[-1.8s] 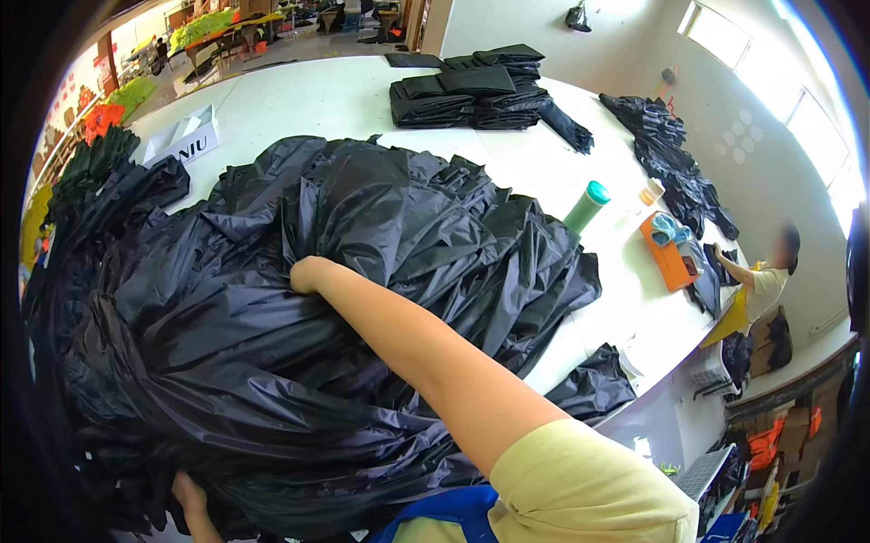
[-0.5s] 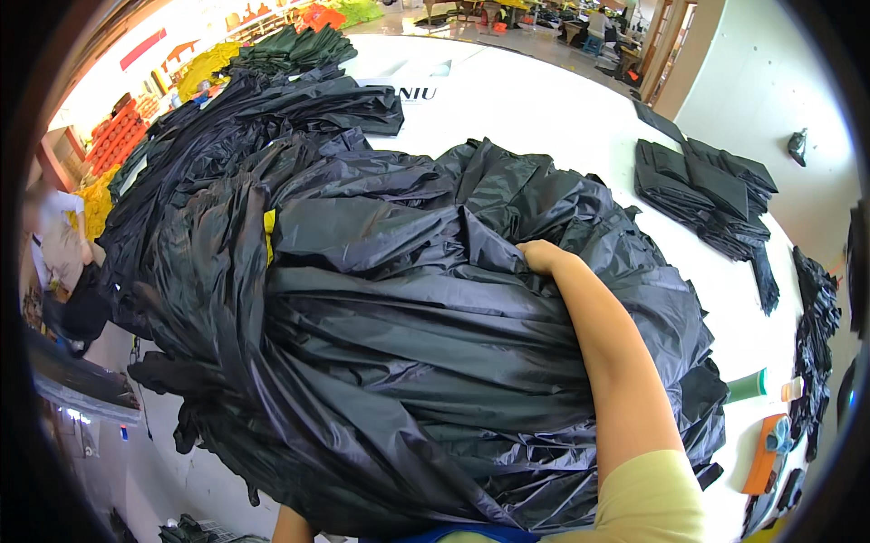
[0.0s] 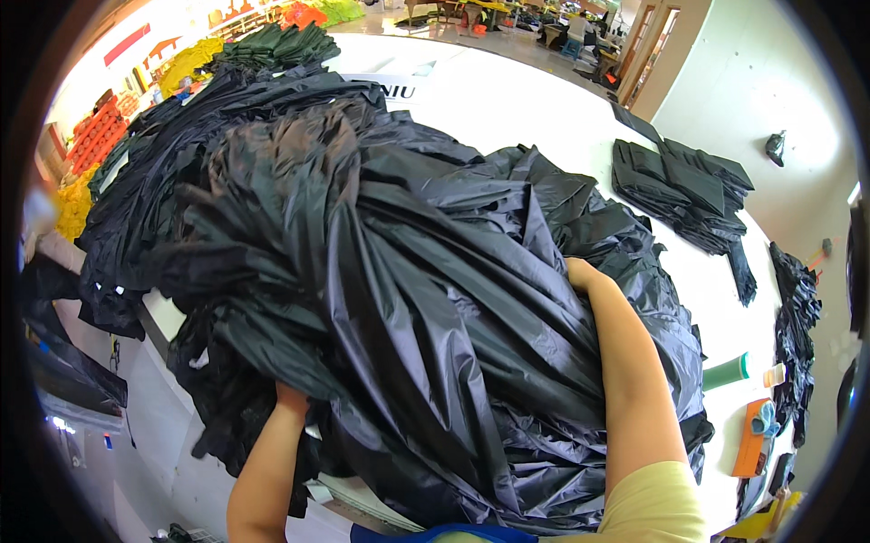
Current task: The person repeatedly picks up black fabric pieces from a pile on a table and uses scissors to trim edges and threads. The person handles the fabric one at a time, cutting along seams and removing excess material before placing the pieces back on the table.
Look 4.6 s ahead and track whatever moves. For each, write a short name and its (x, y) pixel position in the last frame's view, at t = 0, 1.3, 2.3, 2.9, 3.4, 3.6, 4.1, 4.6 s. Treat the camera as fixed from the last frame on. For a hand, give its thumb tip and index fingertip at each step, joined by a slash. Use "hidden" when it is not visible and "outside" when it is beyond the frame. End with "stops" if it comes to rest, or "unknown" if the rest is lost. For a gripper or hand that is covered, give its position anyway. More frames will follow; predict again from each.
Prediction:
pile of black garments: (421, 319) outside stops
small metal thread snips: hidden (649, 495) outside outside outside outside outside outside
black fabric piece: hidden (459, 474) outside outside outside outside outside (389, 497)
left hand: (310, 359)/(306, 339) (458, 515)/(486, 500) outside outside outside outside outside (302, 479)/(309, 447)
right hand: (553, 271)/(547, 266) (641, 486)/(640, 473) outside outside outside outside outside outside

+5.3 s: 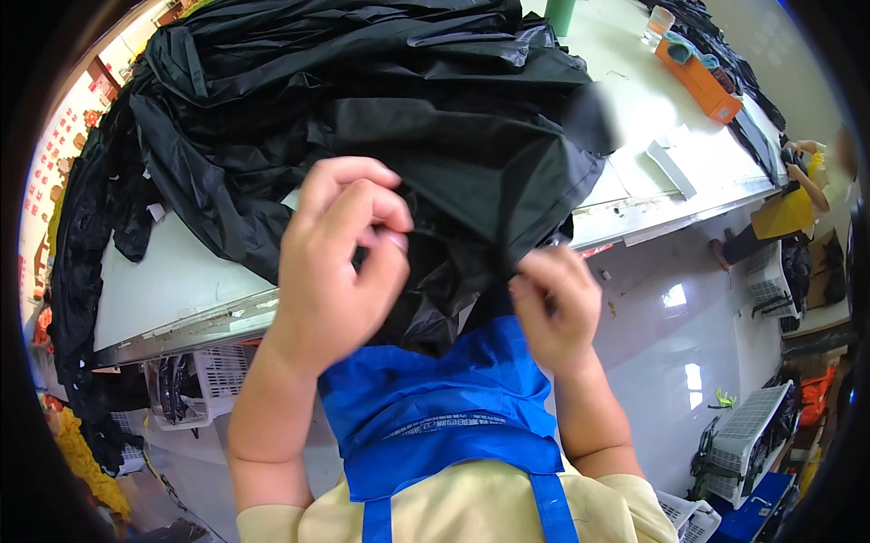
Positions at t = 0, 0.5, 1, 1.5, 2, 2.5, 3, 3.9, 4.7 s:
small metal thread snips: (586, 281) (550, 287) (556, 279) (552, 256) (575, 258) (582, 267) (570, 264) (558, 242) (463, 230)
black fabric piece: (469, 183) (441, 229) (424, 247) (399, 276) (413, 284) (412, 280) (419, 280) (194, 291) (194, 291)
black fabric piece: hidden hidden hidden hidden hidden hidden hidden (467, 170) (374, 253)
left hand: (386, 241)/(395, 218) (372, 263)/(383, 190) (394, 261)/(394, 258) (387, 228)/(387, 243) (356, 225)/(351, 265) (319, 208)/(338, 219) (382, 286)/(378, 227) (377, 298)/(351, 232) (359, 276)/(375, 284)
right hand: (517, 283)/(514, 263) (478, 304)/(534, 230) (504, 291)/(498, 251) (506, 264)/(501, 265) (535, 313)/(521, 245) (539, 303)/(531, 250) (525, 280)/(517, 271) (506, 252)/(496, 213) (428, 258)/(440, 206)

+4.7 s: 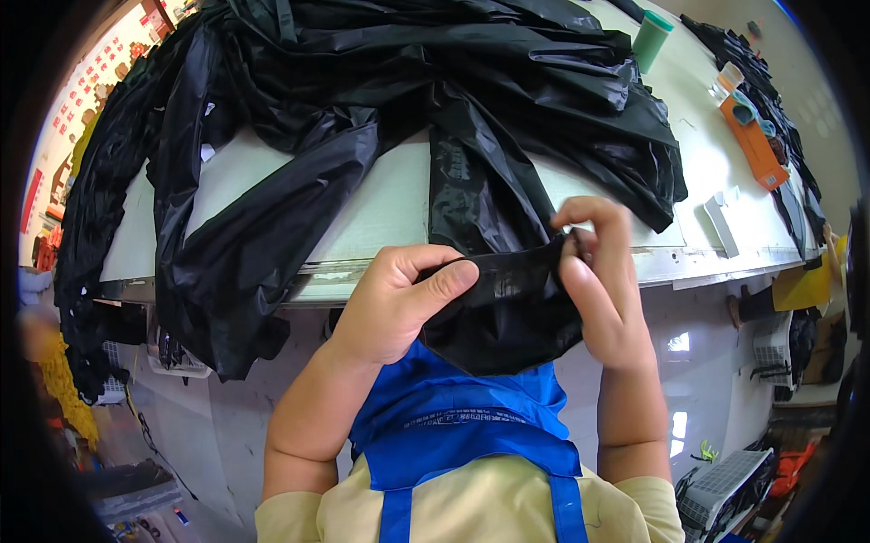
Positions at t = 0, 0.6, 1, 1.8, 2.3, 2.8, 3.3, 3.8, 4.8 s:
small metal thread snips: (582, 250) (516, 296) (517, 302) (550, 302) (532, 313) (541, 313) (640, 178) (676, 228) (521, 364)
black fabric piece: (492, 251) (489, 244) (493, 249) (500, 252) (502, 253) (502, 250) (361, 258) (248, 244) (295, 229)
black fabric piece: hidden hidden hidden hidden hidden hidden (574, 139) (602, 168) (494, 220)
left hand: (475, 272)/(483, 281) (476, 289)/(490, 291) (486, 300)/(495, 302) (479, 311)/(468, 292) (496, 301)/(495, 302) (483, 298)/(492, 298) (288, 291)/(316, 273) (169, 255)/(170, 232) (390, 257)/(429, 232)
right hand: (544, 268)/(564, 222) (532, 312)/(539, 282) (536, 315)/(544, 292) (556, 316)/(571, 293) (544, 325)/(557, 302) (549, 326)/(565, 302) (632, 202)/(648, 180) (645, 218)/(651, 217) (518, 330)/(512, 313)

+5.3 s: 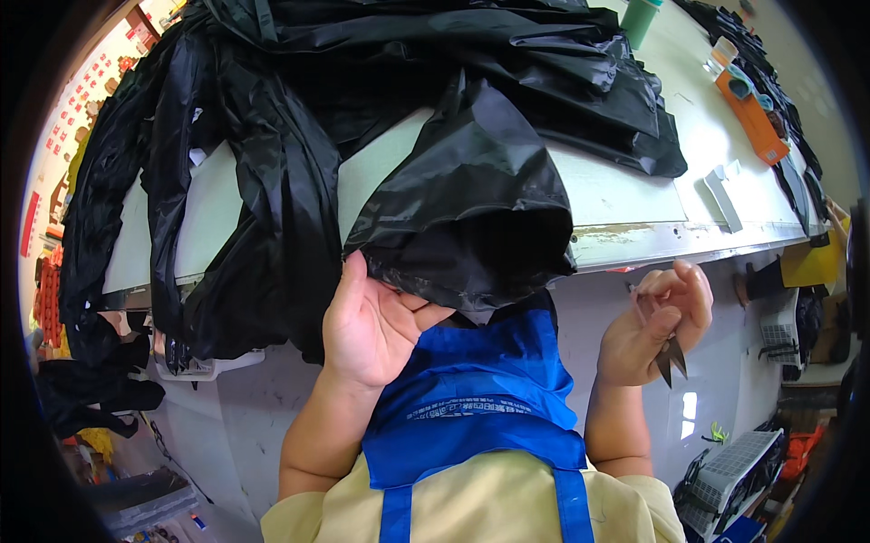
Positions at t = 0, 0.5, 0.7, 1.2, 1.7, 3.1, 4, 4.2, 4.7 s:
small metal thread snips: (669, 356) (570, 294) (561, 300) (538, 318) (526, 264) (576, 291) (641, 145) (496, 339) (573, 264)
black fabric piece: (462, 204) (467, 208) (466, 202) (464, 186) (464, 193) (464, 213) (234, 161) (278, 243) (278, 243)
black fabric piece: hidden hidden hidden hidden hidden hidden (560, 112) (521, 179) (496, 174)
left hand: (345, 251)/(411, 225) (403, 337)/(356, 291) (526, 303)/(509, 264) (485, 241)/(490, 257) (478, 253)/(495, 266) (339, 281)/(336, 257) (200, 236)/(207, 223) (332, 232)/(333, 201) (498, 266)/(502, 251)
right hand: (684, 315)/(676, 273) (540, 283)/(561, 252) (530, 290)/(545, 257) (510, 319)/(526, 262) (525, 283)/(531, 253) (547, 280)/(545, 285) (642, 147)/(641, 140) (507, 307)/(500, 288) (565, 248)/(557, 233)

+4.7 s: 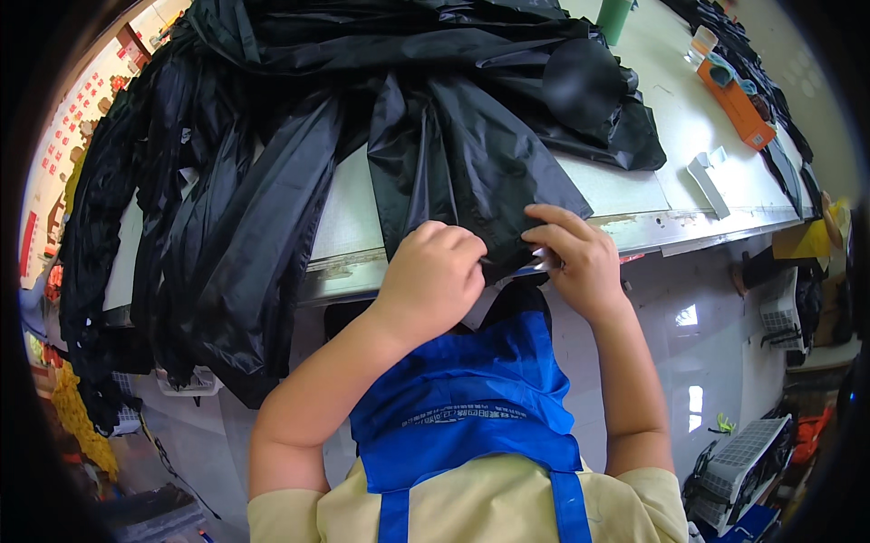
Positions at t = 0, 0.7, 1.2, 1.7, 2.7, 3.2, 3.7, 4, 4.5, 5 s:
small metal thread snips: (551, 259) (542, 242) (493, 345) (471, 399) (474, 280) (535, 332) (554, 331) (566, 331) (587, 329) (528, 392)
black fabric piece: (469, 176) (400, 191) (408, 190) (409, 198) (411, 200) (422, 214) (216, 196) (306, 242) stops
black fabric piece: hidden hidden hidden hidden hidden hidden (541, 118) (520, 191) (500, 217) (492, 244)
left hand: (476, 266)/(479, 251) (429, 266)/(413, 255) (448, 267)/(425, 256) (441, 264)/(414, 262) (444, 266)/(417, 261) (417, 235)/(414, 219) (185, 272)/(189, 259) (347, 256)/(342, 230) (447, 269)/(462, 250) (439, 339)/(401, 276)
right hand: (542, 244)/(532, 230) (498, 256)/(498, 236) (488, 300)/(469, 273) (461, 364)/(444, 348) (497, 292)/(496, 267) (519, 309)/(512, 292) (643, 144)/(649, 134) (543, 294)/(547, 273) (551, 315)/(563, 282) (516, 357)/(507, 342)

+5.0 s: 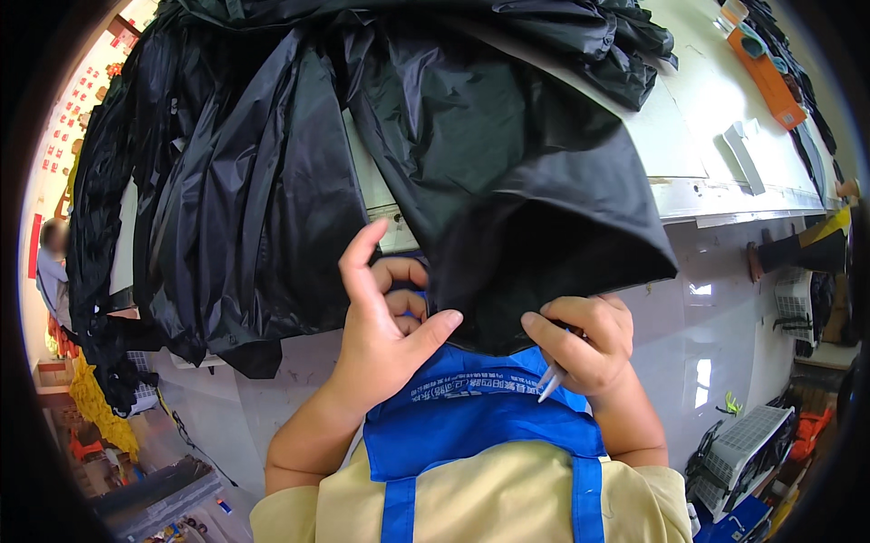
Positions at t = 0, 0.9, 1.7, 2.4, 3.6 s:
small metal thread snips: (552, 379) (525, 338) (606, 319) (691, 197) (509, 259)
black fabric piece: (517, 204) (482, 202) (481, 198) (481, 149) (234, 86)
left hand: (452, 314)/(408, 240) (394, 306)/(425, 267) (453, 337)/(401, 232) (394, 172)/(427, 205) (456, 268)/(451, 187)
right hand: (540, 335)/(531, 320) (522, 360)/(525, 309) (575, 303)/(575, 290) (643, 189)/(651, 159) (473, 262)/(469, 221)

